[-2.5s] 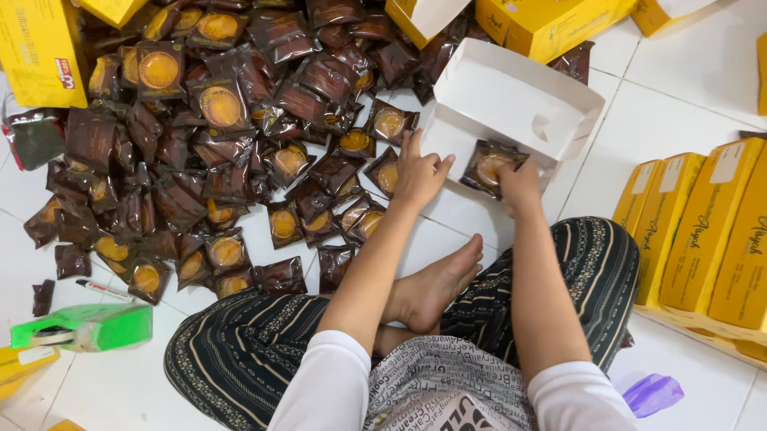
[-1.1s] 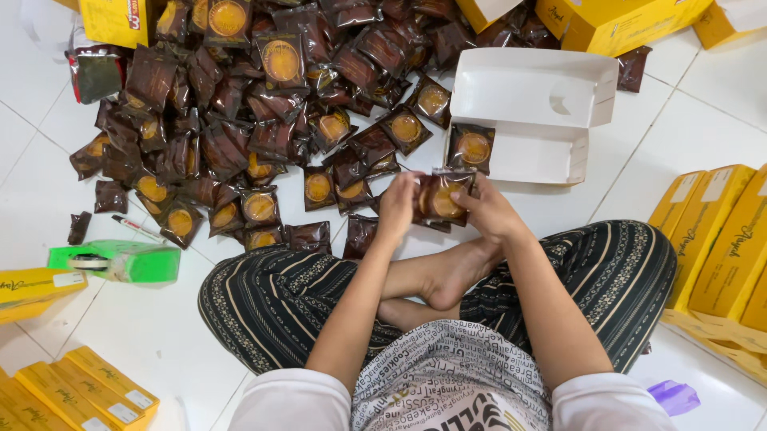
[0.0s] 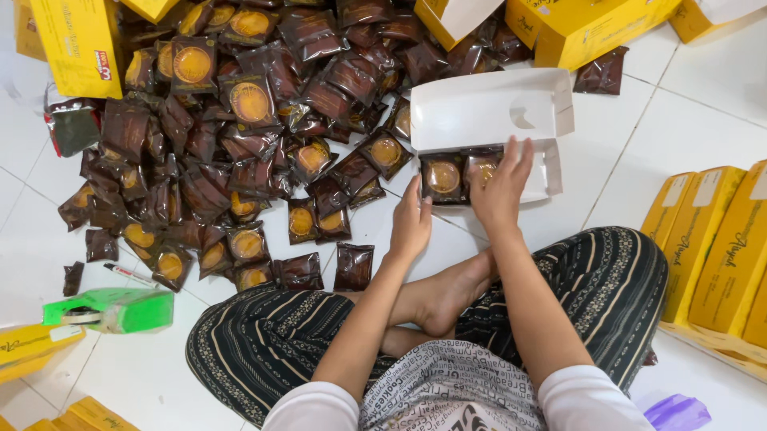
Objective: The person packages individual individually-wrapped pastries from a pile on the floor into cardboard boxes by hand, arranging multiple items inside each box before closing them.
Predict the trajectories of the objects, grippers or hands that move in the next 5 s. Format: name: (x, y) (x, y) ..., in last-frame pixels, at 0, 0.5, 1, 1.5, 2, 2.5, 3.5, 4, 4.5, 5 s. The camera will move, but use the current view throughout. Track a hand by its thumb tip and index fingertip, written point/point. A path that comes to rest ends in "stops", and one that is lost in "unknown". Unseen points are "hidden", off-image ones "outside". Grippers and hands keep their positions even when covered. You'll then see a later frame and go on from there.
yellow cardboard pastry box: (491, 134) (490, 135) (490, 135) (490, 135) (474, 134) (449, 157) (443, 196) (441, 193) (680, 108) outside
stack of brown-wrapped pastries: (484, 172) (463, 184) (463, 184) (463, 184) (463, 184) (463, 184) hidden hidden hidden hidden
stack of brown-wrapped pastries: hidden (381, 197) (428, 218) (444, 215) (524, 160) (497, 187) hidden hidden hidden hidden
left hand: (428, 206)/(419, 183) (380, 210)/(377, 203) (418, 230)/(410, 209) (347, 231)/(341, 221) (423, 172)/(404, 156) (402, 205)/(380, 190) (426, 236)/(419, 179) (431, 204)/(459, 190) (454, 237)/(455, 232) (480, 240)/(481, 245)
right hand: (477, 171)/(517, 141) (428, 201)/(451, 168) (441, 223)/(439, 208) (453, 215)/(457, 202) (522, 168)/(540, 162) (467, 200)/(486, 179) (470, 227)/(479, 188) (448, 228)/(447, 180) (662, 220)/outside unknown

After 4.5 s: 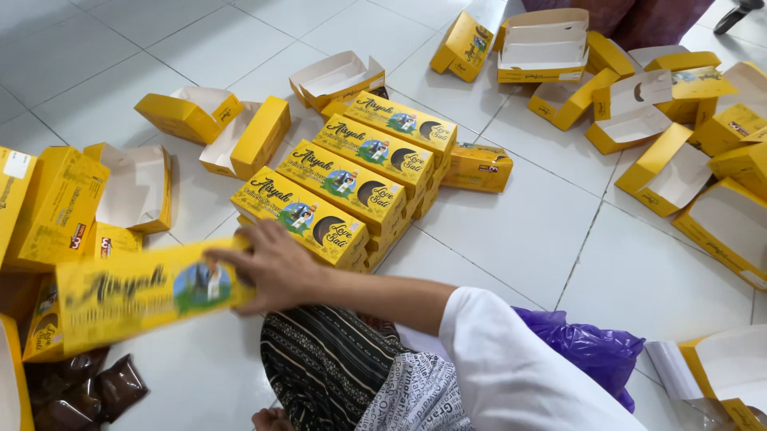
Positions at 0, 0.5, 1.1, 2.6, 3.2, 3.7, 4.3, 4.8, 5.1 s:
yellow cardboard pastry box: (156, 291) (380, 64) (382, 101) hidden hidden hidden hidden hidden hidden
yellow cardboard pastry box: outside outside outside outside outside outside (95, 318) (135, 291) (114, 308)
yellow cardboard pastry box: hidden hidden hidden (103, 322) (89, 336) (132, 332) (189, 328) stops
left hand: (280, 426)/(275, 424) (259, 423)/(271, 417) outside (134, 420)/(82, 417) outside outside outside (108, 360)/(78, 362) (180, 425)/(158, 416)
right hand: (234, 315)/(207, 260) (386, 89)/(399, 37) (391, 136)/(402, 99) (134, 351)/(109, 367) (97, 313)/(80, 309) unknown

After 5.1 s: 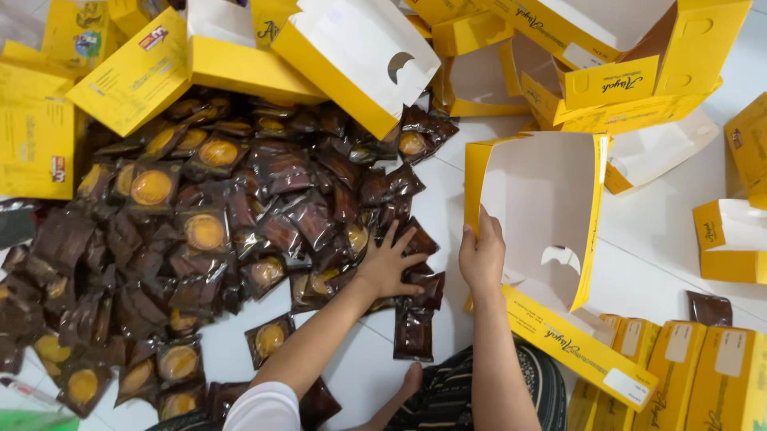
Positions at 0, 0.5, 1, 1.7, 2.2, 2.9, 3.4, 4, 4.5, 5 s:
yellow cardboard pastry box: (536, 215) (474, 209) (484, 218) (421, 258) (421, 258) (406, 271) (390, 297) stops
stack of brown-wrapped pastries: hidden hidden hidden (330, 375) (376, 349) (379, 299) (370, 297) (345, 310) stops
stack of brown-wrapped pastries: hidden hidden hidden hidden hidden hidden hidden (362, 324) (385, 347) (375, 366)
left hand: (427, 297)/(426, 265) (358, 336)/(351, 325) (433, 318)/(423, 276) (349, 340)/(347, 335) (374, 343)/(367, 321) (350, 320)/(348, 295) (350, 313)/(350, 296) (343, 339)/(347, 322) (362, 351)/(360, 329) (338, 349)/(350, 323)
right hand: (472, 232)/(481, 210) (433, 265)/(417, 236) (446, 266)/(427, 240) (365, 338)/(370, 296) (405, 325)/(408, 305) (410, 279)/(417, 273) (379, 286)/(416, 269) (363, 325)/(388, 294) (394, 332)/(399, 320) (382, 353)/(383, 339)

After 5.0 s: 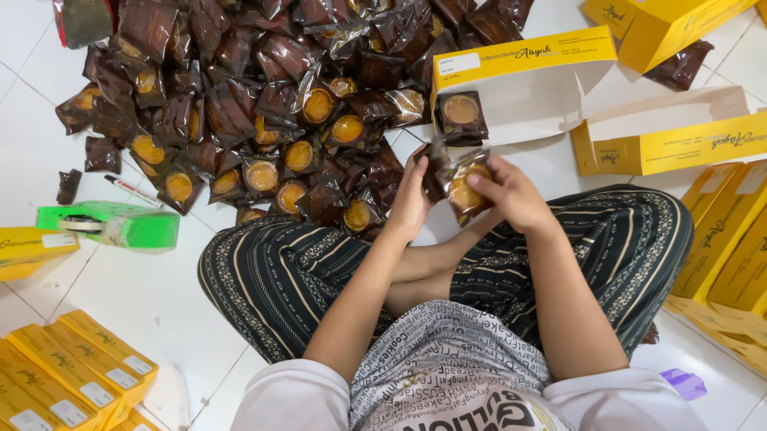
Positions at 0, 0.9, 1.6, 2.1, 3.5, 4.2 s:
yellow cardboard pastry box: (518, 90) (518, 90) (518, 90) (518, 90) (506, 93) (471, 122)
stack of brown-wrapped pastries: (464, 183) (521, 82) (467, 92) (478, 117) stops
stack of brown-wrapped pastries: hidden hidden hidden (478, 138) (532, 113) (498, 142)
left hand: (424, 167)/(430, 153) (435, 145)/(420, 130) (383, 161)/(361, 125) (396, 195)/(390, 170) (430, 118)/(414, 115) (397, 135)/(386, 89)
right hand: (467, 177)/(467, 168) (525, 106)/(539, 97) (455, 122)/(477, 95) (478, 147)/(489, 136) (532, 117)/(551, 104) (551, 123)/(566, 94)

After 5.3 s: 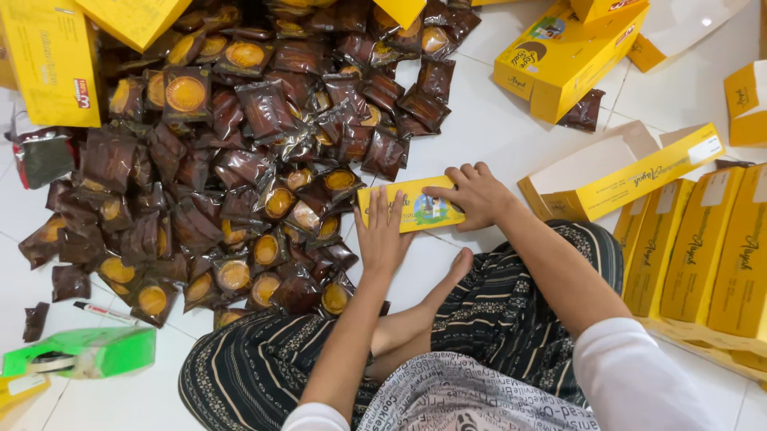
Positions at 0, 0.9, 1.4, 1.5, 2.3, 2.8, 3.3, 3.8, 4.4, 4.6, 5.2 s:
yellow cardboard pastry box: (413, 205) (697, 142) (616, 185) stops
yellow cardboard pastry box: (617, 174) (546, 144) (507, 121) (497, 118) (514, 147) (481, 162) (434, 188) (419, 182) stops
stack of brown-wrapped pastries: hidden hidden hidden hidden hidden (398, 225) (331, 270) (358, 253) (400, 229) (404, 206) (393, 194)
left hand: (414, 238)/(397, 198) (457, 207)/(448, 198) (451, 192)/(431, 198) (479, 177)/(458, 182) (415, 169)/(409, 127) (408, 249)/(399, 225) (331, 239)/(333, 226) (368, 243)/(355, 227) (356, 236)/(348, 225) (378, 185)/(392, 168) (397, 240)/(384, 219)
right hand: (464, 228)/(429, 192) (630, 202)/(684, 165) (579, 185)/(605, 174) (558, 141)/(568, 121) (472, 192)/(475, 152) (455, 205)/(445, 192) (406, 218)/(403, 198) (387, 230)/(396, 213) (416, 223)/(413, 205) (423, 199)/(424, 186) (395, 204)/(418, 173)

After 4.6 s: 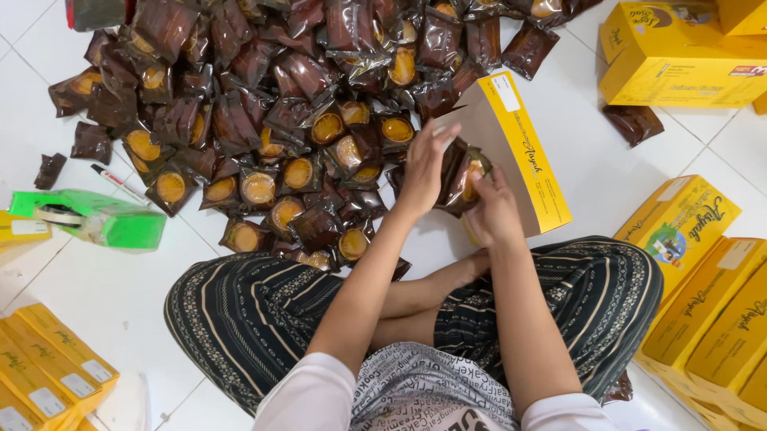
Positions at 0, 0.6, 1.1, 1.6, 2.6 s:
yellow cardboard pastry box: (506, 156) (506, 156) (506, 156) (506, 156) (483, 152)
stack of brown-wrapped pastries: (463, 177) (449, 162) (431, 162) stops
stack of brown-wrapped pastries: hidden hidden (433, 190) (415, 219) (462, 163)
left hand: (441, 147)/(457, 133) (428, 211)/(422, 186) (384, 218)/(390, 204) (387, 214)/(392, 219) (395, 185)/(397, 159)
right hand: (476, 177)/(479, 164) (439, 174)/(475, 149) (421, 195)/(432, 186) (421, 226)/(431, 190) (458, 161)/(503, 142)

